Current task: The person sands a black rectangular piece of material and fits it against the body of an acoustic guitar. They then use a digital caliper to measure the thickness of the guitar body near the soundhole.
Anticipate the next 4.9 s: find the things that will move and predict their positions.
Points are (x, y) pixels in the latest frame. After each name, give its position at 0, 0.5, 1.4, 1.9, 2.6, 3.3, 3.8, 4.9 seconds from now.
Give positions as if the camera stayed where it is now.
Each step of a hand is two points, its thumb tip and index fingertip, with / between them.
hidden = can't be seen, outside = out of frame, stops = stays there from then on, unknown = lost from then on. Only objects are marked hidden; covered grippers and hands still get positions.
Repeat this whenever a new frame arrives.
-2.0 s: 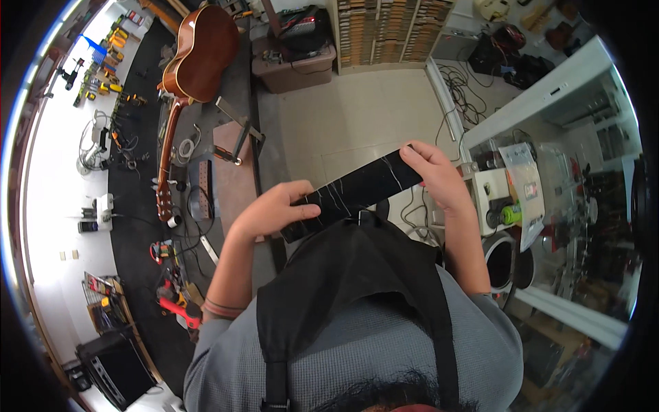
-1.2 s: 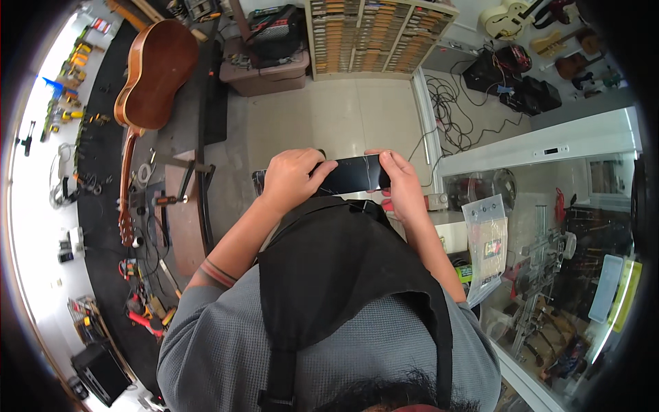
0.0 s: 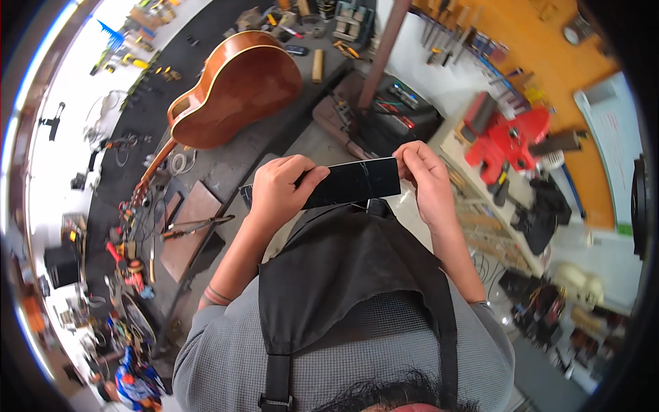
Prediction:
black rectangular plastic strip: (323, 186) (341, 166) (339, 151) (220, 140) (164, 126) (164, 127) (169, 128) (160, 120)
left hand: (324, 171)/(311, 173) (332, 165)/(318, 164) (336, 145)/(325, 136) (231, 154)/(218, 117) (167, 137)/(168, 112) (171, 131)/(170, 111) (176, 134)/(173, 115) (167, 121)/(165, 105)
right hand: (406, 152)/(395, 158) (402, 146)/(412, 129) (398, 121)/(394, 103) (271, 105)/(266, 86) (199, 110)/(191, 98) (197, 110)/(194, 99) (197, 111)/(195, 100) (191, 97)/(187, 89)

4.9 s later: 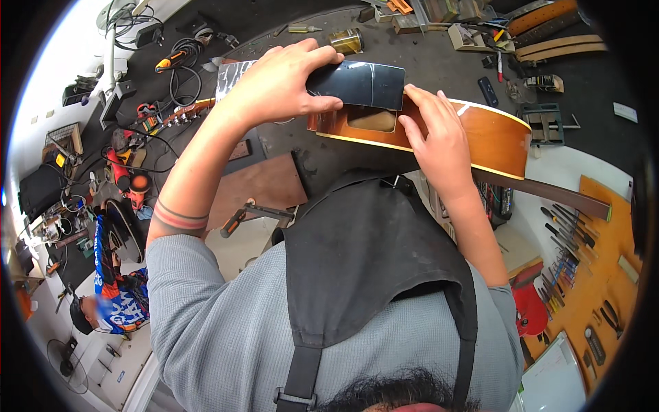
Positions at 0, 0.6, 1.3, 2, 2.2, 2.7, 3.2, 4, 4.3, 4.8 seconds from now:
black rectangular plastic strip: (315, 82) (322, 90) (320, 100) (327, 170) (353, 209) (367, 259) (353, 288) (323, 348) (317, 349) (313, 320)
left hand: (332, 102)/(339, 57) (331, 85)/(336, 67) (330, 76)/(320, 77) (315, 213)/(320, 216) (347, 265)/(351, 264) (372, 325)/(371, 320) (359, 345)/(360, 341) (329, 386)/(330, 383) (324, 383)/(325, 381) (321, 367)/(324, 365)
right hand: (409, 115)/(411, 91) (414, 123)/(412, 102) (416, 132)/(414, 110) (482, 311)/(499, 305) (409, 276)/(399, 242) (405, 313)/(399, 309) (386, 339)/(381, 337) (349, 377)/(340, 374) (354, 358)/(351, 353) (338, 355)/(328, 350)

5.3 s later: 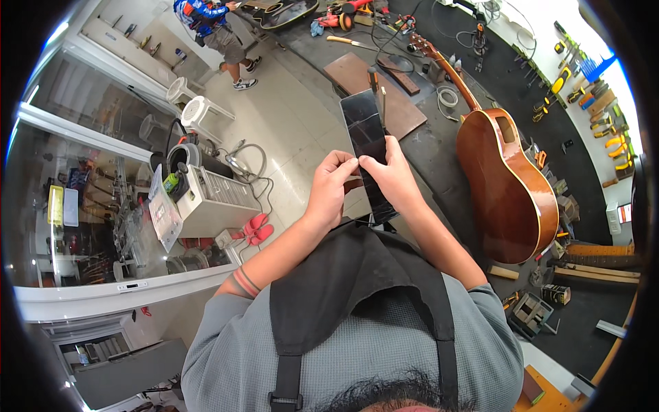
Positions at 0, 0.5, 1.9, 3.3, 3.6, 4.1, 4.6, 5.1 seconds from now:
black rectangular plastic strip: (371, 152) (372, 159) (230, 109) (355, 74) stops
left hand: (353, 159)/(353, 163) (358, 173)/(363, 177) (219, 119)/(228, 110) (278, 97)/(280, 97) (310, 120)/(313, 126) (315, 181)/(322, 185) (346, 203)/(346, 203) (409, 270)/(418, 275)
right hand: (364, 157)/(372, 148) (371, 171)/(383, 152) (243, 102)/(251, 107) (268, 252)/(268, 255) (267, 246)/(270, 245) (272, 294)/(276, 292) (281, 303)/(290, 301) (354, 329)/(360, 324)

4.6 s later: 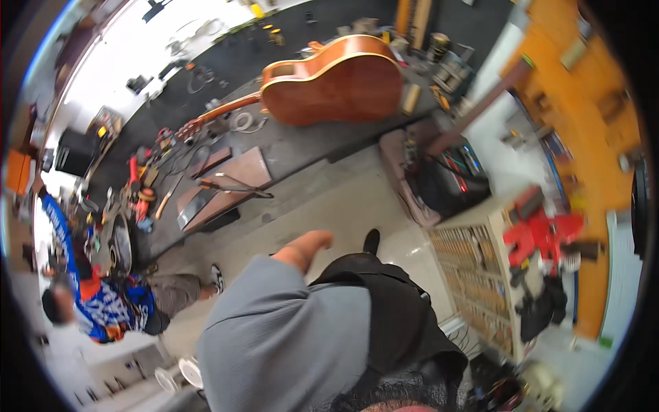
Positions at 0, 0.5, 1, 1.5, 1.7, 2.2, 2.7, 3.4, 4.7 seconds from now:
left hand: (322, 248)/(322, 248) (395, 191)/(402, 184) (290, 343)/(290, 345) (309, 319)/(309, 318) (250, 289)/(250, 288) (244, 250)/(246, 245) (278, 278)/(281, 278) (302, 234)/(299, 233) (319, 248)/(317, 249)
right hand: (412, 327)/(412, 318) (449, 255)/(444, 249) (428, 210)/(425, 212) (383, 212)/(378, 213) (365, 217)/(357, 218) (199, 117)/(180, 112) outside (396, 70)/(399, 69) (373, 16)/(372, 17)

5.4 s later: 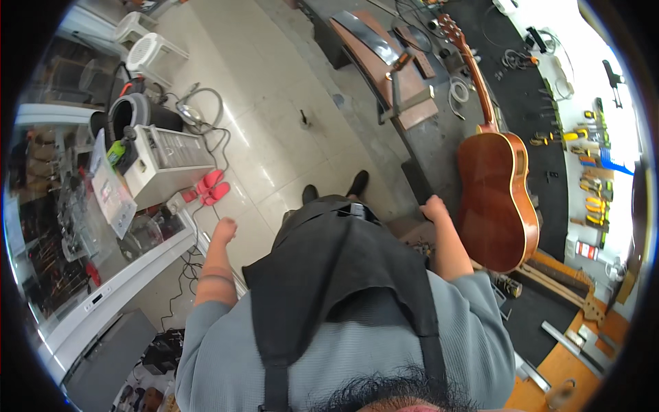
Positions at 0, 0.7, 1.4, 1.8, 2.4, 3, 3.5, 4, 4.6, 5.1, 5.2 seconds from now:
left hand: (237, 223)/(238, 221) (261, 203)/(260, 197) (276, 207)/(275, 201) (266, 205)/(265, 201) (266, 207)/(265, 201) (268, 203)/(267, 198) (268, 190)/(267, 185) (262, 258)/(260, 257) (199, 199)/(199, 198) (289, 43)/(290, 35) (376, 52)/(389, 39)
right hand: (422, 206)/(431, 200) (422, 193)/(429, 189) (415, 193)/(429, 189) (415, 192)/(429, 188) (413, 191)/(426, 194) (412, 191)/(426, 191) (417, 191)/(425, 198) (352, 164)/(355, 165) (353, 178)/(353, 175) (393, 152)/(406, 137) (387, 127)/(401, 107)

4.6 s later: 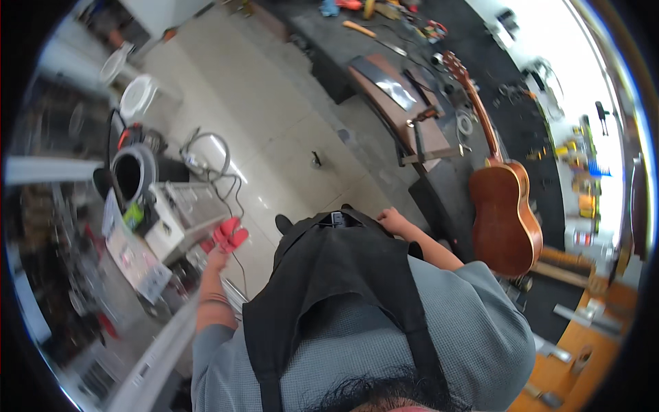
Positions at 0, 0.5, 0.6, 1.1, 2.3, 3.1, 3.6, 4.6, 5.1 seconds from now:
metal bar clamp with orange-black handle: (418, 141) (418, 141) (414, 137) (419, 133) (419, 132) (425, 129) (424, 130) (425, 133) (422, 139)
left hand: (228, 255)/(226, 253) (319, 99)/(317, 89) (408, 110)/(417, 95) (415, 116)/(415, 112) (409, 119)/(405, 110) (424, 119)/(423, 110) (421, 110)/(415, 104) (427, 122)/(423, 112) (429, 124)/(419, 113)
right hand: (381, 219)/(379, 216) (416, 192)/(425, 177) (413, 173)/(422, 152) (417, 154)/(419, 153) (420, 160)/(416, 152) (419, 158)/(419, 154) (422, 161)/(420, 154) (426, 155)/(424, 155) (426, 157)/(425, 158)

